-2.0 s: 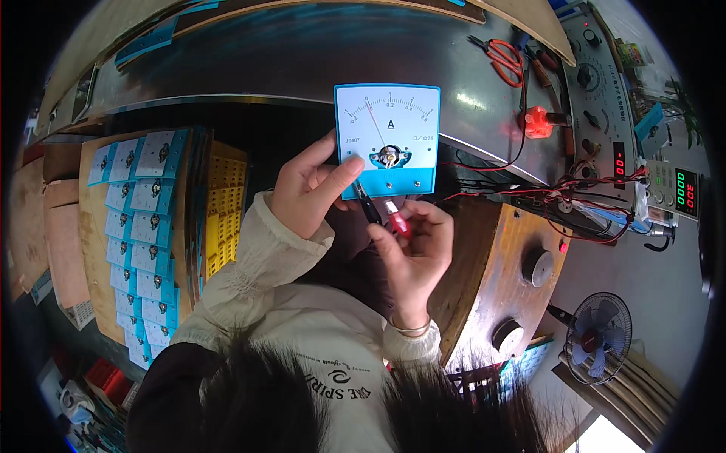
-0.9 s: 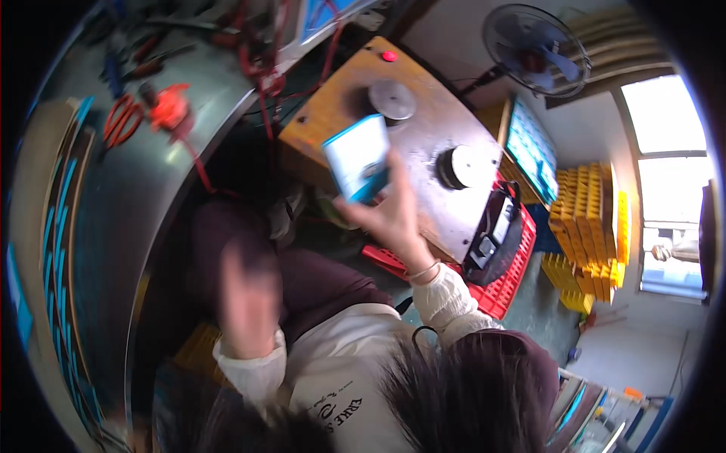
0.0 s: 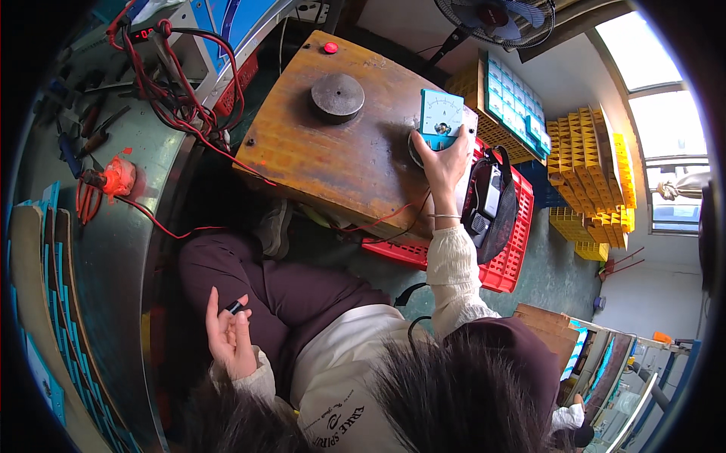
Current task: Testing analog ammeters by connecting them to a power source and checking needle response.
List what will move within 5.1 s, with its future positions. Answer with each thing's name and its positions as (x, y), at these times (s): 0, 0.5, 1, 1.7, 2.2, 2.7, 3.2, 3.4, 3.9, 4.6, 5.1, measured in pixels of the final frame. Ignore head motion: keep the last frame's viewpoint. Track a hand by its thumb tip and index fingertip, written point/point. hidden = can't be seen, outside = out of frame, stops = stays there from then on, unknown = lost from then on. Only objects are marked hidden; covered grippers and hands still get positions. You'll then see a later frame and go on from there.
blue and white analog ammeter: (441, 119) (440, 117) (355, 65) (199, 234) (156, 367) (157, 354) (158, 352) (158, 355) (160, 352) outside outside
red alligator clip lead: hidden hidden hidden hidden (192, 369) (196, 356) (195, 355) (195, 357) (204, 357) (216, 330) (224, 331)
small black cylindrical piece: (234, 307) (236, 302) (216, 321) (182, 362) hidden hidden hidden hidden hidden hidden hidden
left hand: (239, 314)/(215, 288) (243, 310)/(218, 284) (229, 330)/(197, 305) (196, 363)/(163, 350) (171, 393)/(151, 376) (172, 380)/(154, 365) (173, 379)/(155, 362) (172, 380)/(154, 364) (174, 381)/(157, 361) outside outside
right hand: (415, 135)/(465, 126) (415, 134)/(465, 124) (333, 89)/(388, 65) (204, 281)/(221, 205) (202, 377)/(195, 367) (202, 361)/(195, 352) (202, 359)/(192, 349) (202, 360)/(192, 351) (211, 360)/(201, 354) (214, 340)/(212, 327) (222, 339)/(219, 329)

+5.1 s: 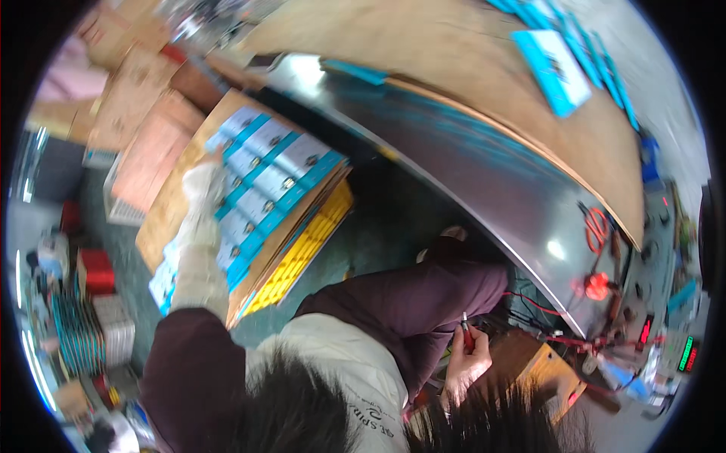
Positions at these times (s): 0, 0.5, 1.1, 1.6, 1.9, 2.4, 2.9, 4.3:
blue and white analog ammeter: (552, 71) (552, 71) (529, 266) (508, 270) (507, 269) (520, 309) outside (536, 409)
red alligator clip lead: (467, 335) (471, 327) (496, 351) (483, 327) (492, 320) (498, 346) hidden hidden
black alligator clip lead: hidden hidden (495, 335) (473, 308) (474, 309) (490, 339) hidden hidden
small black cylindrical piece: hidden (474, 31) hidden hidden hidden hidden (497, 339) hidden
left hand: (218, 161)/(216, 151) outside/(483, 20) (511, 279)/(505, 250) (489, 277)/(487, 247) (488, 276)/(486, 248) (501, 320)/(507, 290) (499, 345)/(513, 320) (500, 357)/(513, 347)
right hand: (461, 329)/(468, 329) (464, 321)/(475, 318) (486, 336)/(497, 340) (469, 324)/(494, 322) (485, 320)/(496, 325) (472, 331)/(546, 333) outside (513, 395)/(534, 422)

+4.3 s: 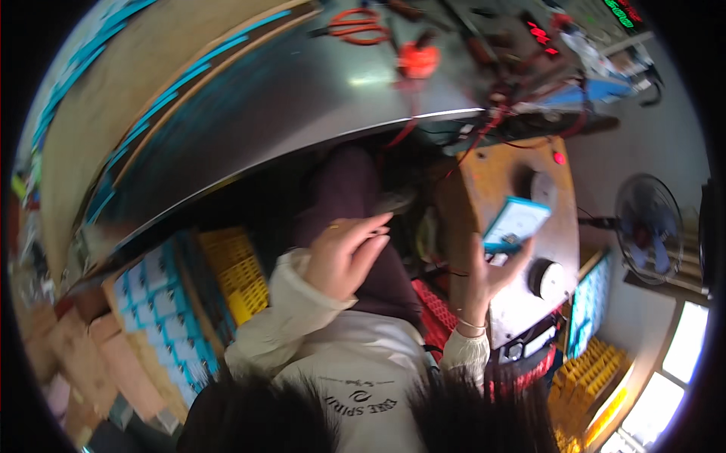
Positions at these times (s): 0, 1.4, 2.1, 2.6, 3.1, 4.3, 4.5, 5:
blue and white analog ammeter: (514, 225) (300, 194) (310, 192) (272, 176) (109, 337) (130, 341) stops
red alligator clip lead: hidden (336, 243) (345, 244) (387, 242) (349, 251) (383, 229) (365, 226) (369, 252)
left hand: (382, 243)/(386, 218) (282, 228)/(274, 191) (294, 226)/(283, 188) (262, 216)/(250, 184) (125, 344)/(121, 345) (123, 345)/(115, 340) unknown
right hand: (474, 237)/(530, 236) (331, 250)/(336, 238) (342, 252)/(349, 238) (378, 251)/(386, 238) (332, 254)/(337, 244) (370, 228)/(375, 219) (356, 230)/(363, 219) (360, 255)/(365, 244)

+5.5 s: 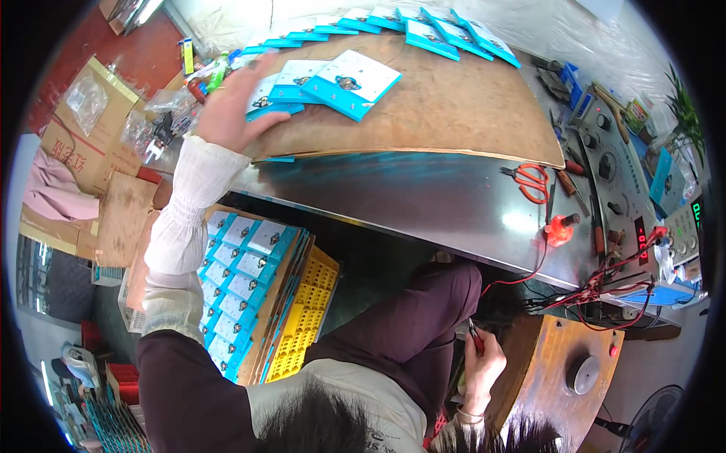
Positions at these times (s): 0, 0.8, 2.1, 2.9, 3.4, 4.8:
blue and white analog ammeter: (268, 97) (408, 238) (447, 267) outside outside (572, 426)
blue and white analog ammeter: (352, 84) hidden hidden hidden hidden (304, 74)
red alligator clip lead: (476, 339) (442, 334) (450, 316) hidden hidden hidden
small black cylindrical piece: hidden hidden hidden (471, 352) (476, 367) (458, 335)
left hand: (275, 103)/(278, 53) (382, 256)/(392, 239) (425, 284)/(427, 261) (467, 360)/(485, 340) (473, 374)/(487, 357) (459, 345)/(473, 330)
right hand: (469, 336)/(477, 333) (425, 324)/(438, 321) (442, 319)/(457, 317) (566, 442)/outside (566, 446)/outside (555, 418)/(576, 443)

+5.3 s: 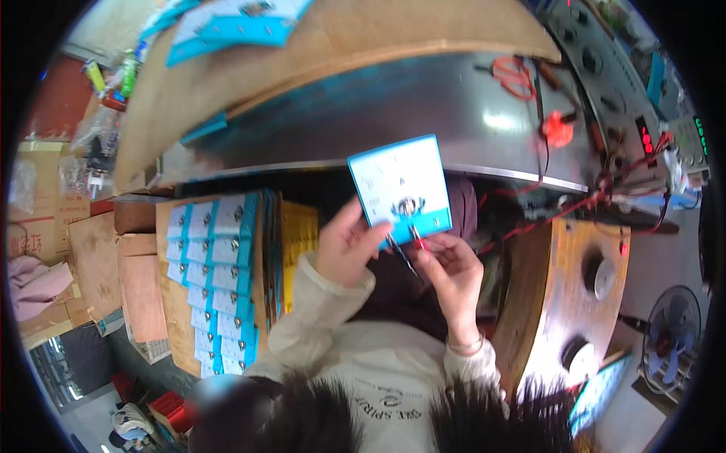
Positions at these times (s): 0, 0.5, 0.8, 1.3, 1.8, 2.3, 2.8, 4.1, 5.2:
blue and white analog ammeter: (402, 190) (417, 201) (477, 220) (621, 267) (601, 264) (412, 204) (427, 213) (394, 201) (169, 302)
red alligator clip lead: (420, 243) (432, 256) hidden hidden hidden (428, 254) (439, 263) (426, 271) (469, 254)
black alligator clip lead: (400, 255) (408, 262) hidden hidden hidden (409, 264) (417, 268) hidden hidden
left hand: (386, 227)/(381, 193) (398, 227)/(399, 200) (461, 256)/(465, 224) (462, 262)/(468, 221) (454, 261)/(464, 228) (397, 230)/(393, 199) (409, 236)/(405, 203) (380, 241)/(372, 221) (172, 312)/(171, 310)
right hand: (420, 254)/(430, 234) (426, 266)/(437, 256) (448, 262)/(530, 228) (605, 261)/(620, 279) (570, 256)/(613, 275) (423, 264)/(429, 254) (435, 270)/(441, 262) (410, 261)/(416, 252) (453, 242)/(457, 237)

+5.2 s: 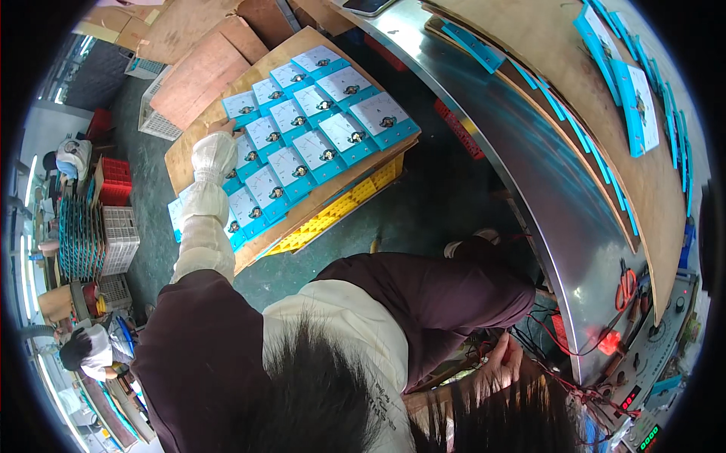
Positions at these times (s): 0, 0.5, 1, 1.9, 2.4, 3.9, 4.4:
blue and white analog ammeter: (598, 45) (598, 45) (598, 45) (606, 54) (546, 166) (544, 292) (540, 331)
red alligator clip lead: (504, 353) (508, 355) (495, 381) (516, 350) (507, 363) (521, 337) hidden
black alligator clip lead: hidden hidden hidden hidden hidden (513, 329) (510, 356)
left hand: (236, 120)/(236, 116) (329, 20)/(301, 1) (397, 6)/(392, 4) (586, 42)/(561, 34) (489, 196)/(500, 127) (537, 305)/(546, 279) (526, 342)/(540, 324)
right hand: (507, 336)/(508, 335) (507, 342)/(510, 343) (499, 370)/(499, 372) (509, 336)/(516, 347) (505, 349)/(513, 355) (514, 335)/(522, 345) (503, 338)/(558, 367)

